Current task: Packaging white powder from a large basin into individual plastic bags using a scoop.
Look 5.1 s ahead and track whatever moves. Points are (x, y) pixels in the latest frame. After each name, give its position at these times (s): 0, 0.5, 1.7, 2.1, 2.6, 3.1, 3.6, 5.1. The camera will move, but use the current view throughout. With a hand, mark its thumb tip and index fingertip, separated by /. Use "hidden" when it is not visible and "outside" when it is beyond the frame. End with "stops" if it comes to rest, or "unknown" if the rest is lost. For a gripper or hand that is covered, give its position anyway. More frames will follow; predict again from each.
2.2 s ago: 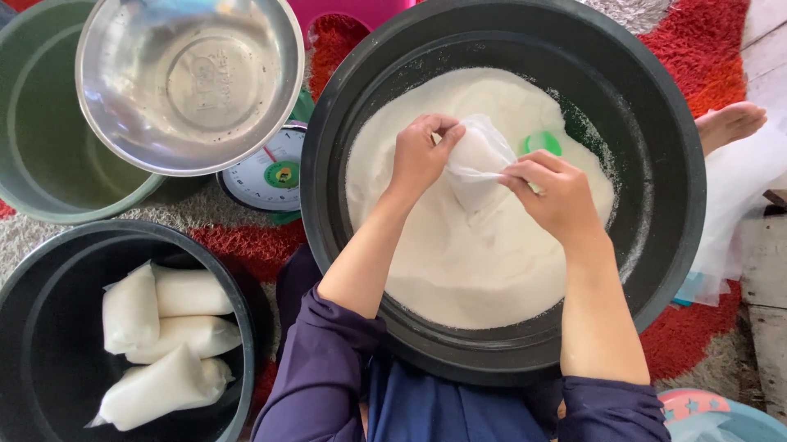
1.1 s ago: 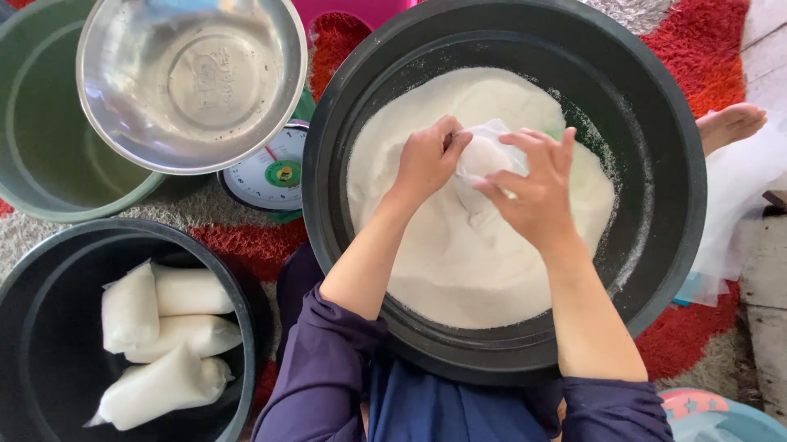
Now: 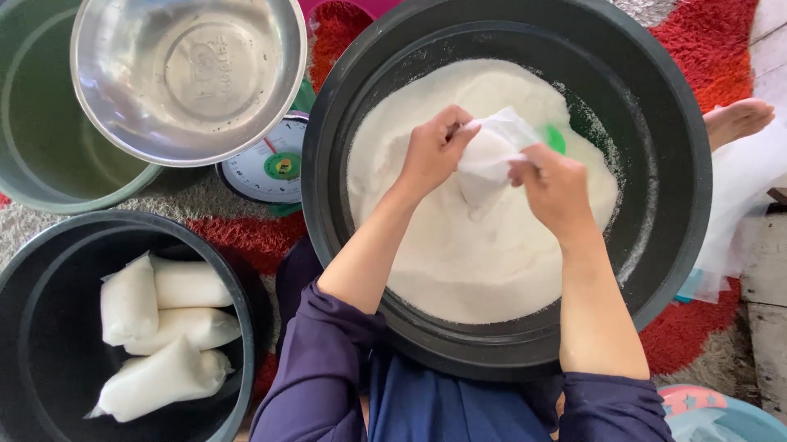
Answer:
clear plastic bag of white powder: (489, 160) (498, 163) (498, 154) (476, 159) (474, 157) (485, 158) (488, 147) (510, 153)
green plastic scoop: (553, 142) (553, 142) (553, 142) (549, 158) (545, 184) (482, 197) (391, 115) (421, 221)
left hand: (474, 125)/(473, 131) (479, 135)/(481, 119) (462, 125)/(486, 119) (441, 130)/(456, 138) (444, 130)/(454, 118) (451, 159)/(489, 108) (452, 143)/(484, 87) (494, 162)/(539, 107)
right hand: (516, 157)/(516, 173) (548, 140)/(542, 147) (567, 176)/(570, 173) (564, 186)/(572, 186) (596, 205)/(596, 193) (545, 192)/(546, 192) (595, 152)/(591, 132) (615, 165)/(619, 153)

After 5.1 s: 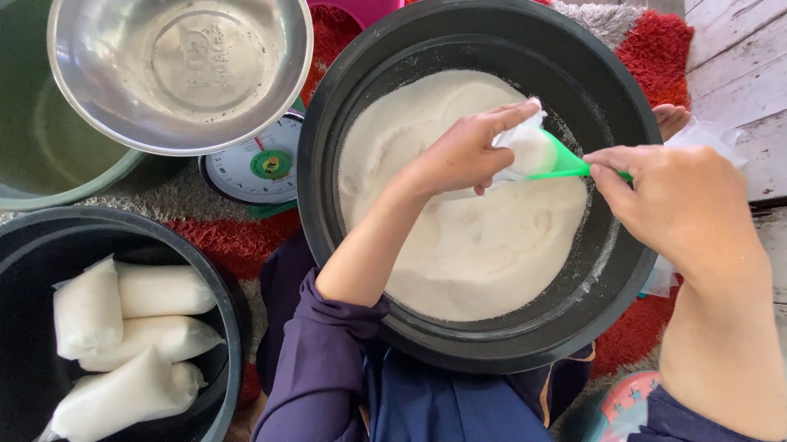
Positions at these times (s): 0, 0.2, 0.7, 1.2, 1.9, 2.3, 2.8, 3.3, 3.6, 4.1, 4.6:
green plastic scoop: (556, 160) (546, 151) (552, 138) (538, 247) (555, 229) (596, 176) (564, 160) (555, 156) (559, 150) (581, 241) (502, 249)
left hand: (497, 161)/(538, 112) (489, 154)/(528, 104) (465, 141)/(505, 85) (481, 161)/(520, 103) (472, 167)/(516, 110) (474, 169)/(518, 111) (482, 178)/(528, 124) (482, 176)/(527, 121) (480, 172)/(518, 114) (476, 161)/(514, 109) (475, 165)/(515, 115)
right hand: (607, 167)/(608, 157) (604, 153)/(604, 150) (616, 194)/(614, 185) (574, 265)/(577, 278) (608, 256)/(602, 238) (666, 199)/(651, 184) (624, 165)/(623, 156) (616, 163)/(632, 178) (619, 187)/(613, 159) (629, 269)/(637, 277) (539, 262)/(537, 254)

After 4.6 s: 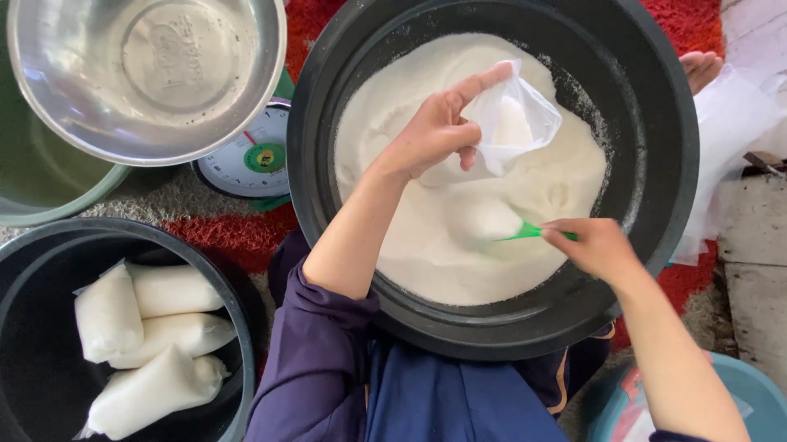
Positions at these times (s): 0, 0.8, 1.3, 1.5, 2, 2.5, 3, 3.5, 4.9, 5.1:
clear plastic bag of white powder: (507, 126) (495, 138) (498, 136) (501, 135) (486, 121) (489, 119) (494, 120) (489, 131) (487, 121) (477, 122)
green plastic scoop: (509, 226) (567, 127) (558, 117) (553, 118) (631, 106) (512, 214) (618, 154) (574, 98) (532, 166) (532, 166)
left hand: (469, 141)/(511, 80) (477, 147)/(519, 83) (477, 147)/(517, 80) (477, 147)/(516, 82) (456, 128)/(490, 51) (456, 137)/(498, 60) (463, 136)/(500, 62) (469, 137)/(508, 62) (463, 134)/(500, 64) (448, 130)/(484, 62)
right hand: (549, 237)/(548, 228) (652, 131)/(648, 116) (649, 130)/(648, 119) (640, 141)/(646, 143) (708, 155)/(709, 133) (554, 222)/(553, 217) (689, 187)/(686, 162) (668, 132)/(670, 102) (526, 150)/(534, 146) (532, 130)/(542, 131)

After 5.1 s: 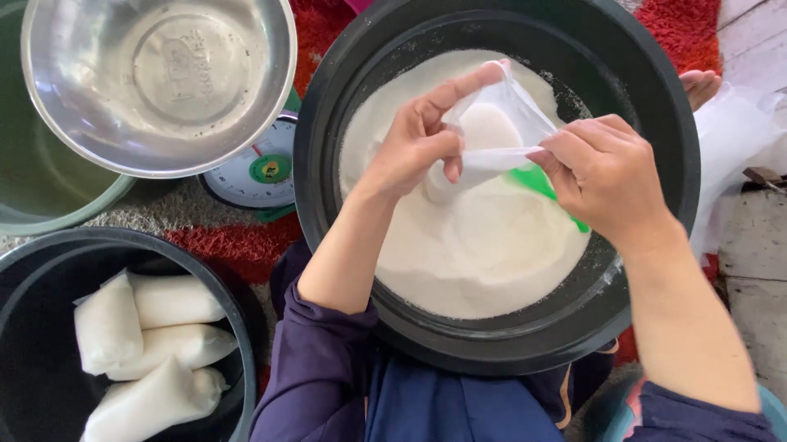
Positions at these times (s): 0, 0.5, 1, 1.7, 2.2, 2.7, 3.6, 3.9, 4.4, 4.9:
clear plastic bag of white powder: (484, 140) (489, 147) (496, 149) (501, 156) (566, 149) (597, 175) (629, 174) (609, 174) (620, 173) (611, 171)
left hand: (456, 147)/(492, 83) (471, 151)/(506, 89) (469, 154)/(504, 88) (514, 141)/(518, 136) (527, 156)/(543, 116) (486, 136)/(491, 158) (475, 118)/(473, 80) (511, 147)/(504, 146) (503, 155)/(481, 201) (495, 136)/(498, 149)
right hand: (537, 148)/(547, 149) (498, 197)/(515, 139) (540, 154)/(551, 151) (471, 172)/(479, 121) (648, 117)/(598, 135) (769, 162)/(703, 182) outside/(755, 185) outside/(745, 171) outside/(754, 176) (751, 202)/(710, 150)

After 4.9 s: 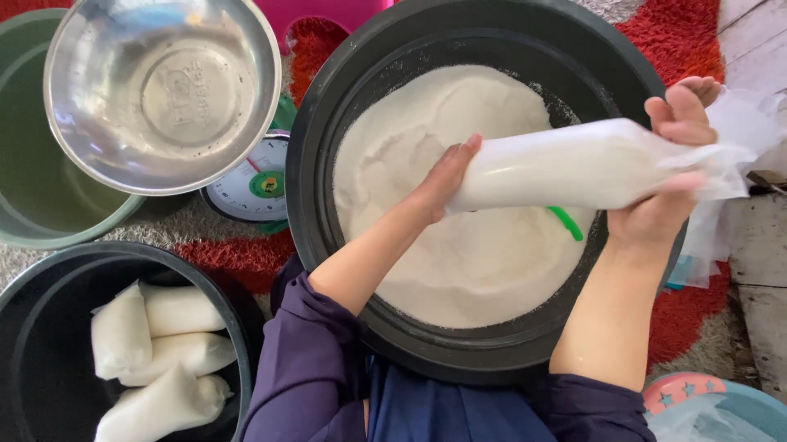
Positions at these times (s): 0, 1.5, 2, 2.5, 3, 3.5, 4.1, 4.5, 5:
clear plastic bag of white powder: (578, 167) (582, 186) (593, 190) (571, 164) (463, 111) (177, 65) (205, 77) (181, 78) (181, 78)
left hand: (471, 138)/(480, 150) (496, 155)/(490, 134) (485, 138)/(517, 162) (497, 155)/(483, 122) (382, 101)/(354, 41) (81, 25)/(86, 17) (122, 23)/outside (453, 181)/(450, 145) (458, 146)/(463, 126)
right hand: (693, 191)/(659, 142) (772, 197)/(701, 208) (773, 193)/(733, 219) (715, 147)/(665, 155) (553, 106)/(564, 117) (228, 44)/(239, 37) (273, 118)/(283, 56) (483, 177)/(480, 159) (504, 161)/(507, 158)

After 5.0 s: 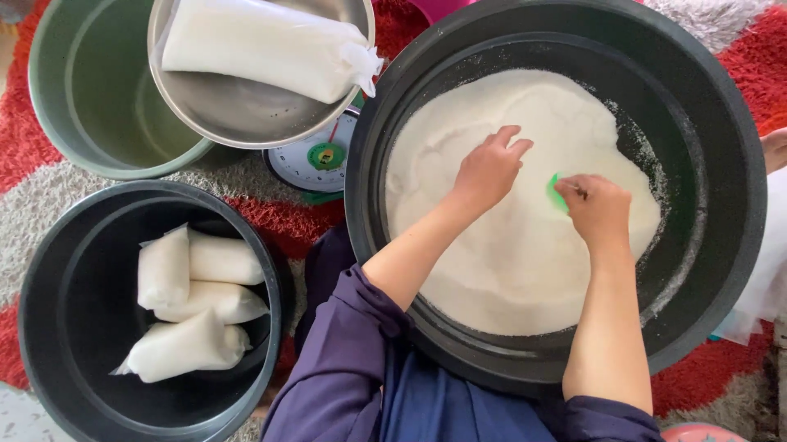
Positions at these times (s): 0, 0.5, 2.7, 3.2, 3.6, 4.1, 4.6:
clear plastic bag of white powder: (264, 47) (264, 47) (686, 314) (592, 261) (574, 261) stops
left hand: (517, 164)/(528, 145) (519, 171)/(525, 148) (570, 177)/(611, 160) (585, 247)/(585, 206) (558, 232)/(560, 212) (550, 219)/(555, 222) (553, 216)/(557, 221)
right hand: (558, 188)/(562, 185) (582, 174)/(583, 165) (735, 337)/outside (699, 115)/(618, 122) (597, 144)/(592, 126) (569, 139)/(567, 146) (573, 138)/(563, 149)

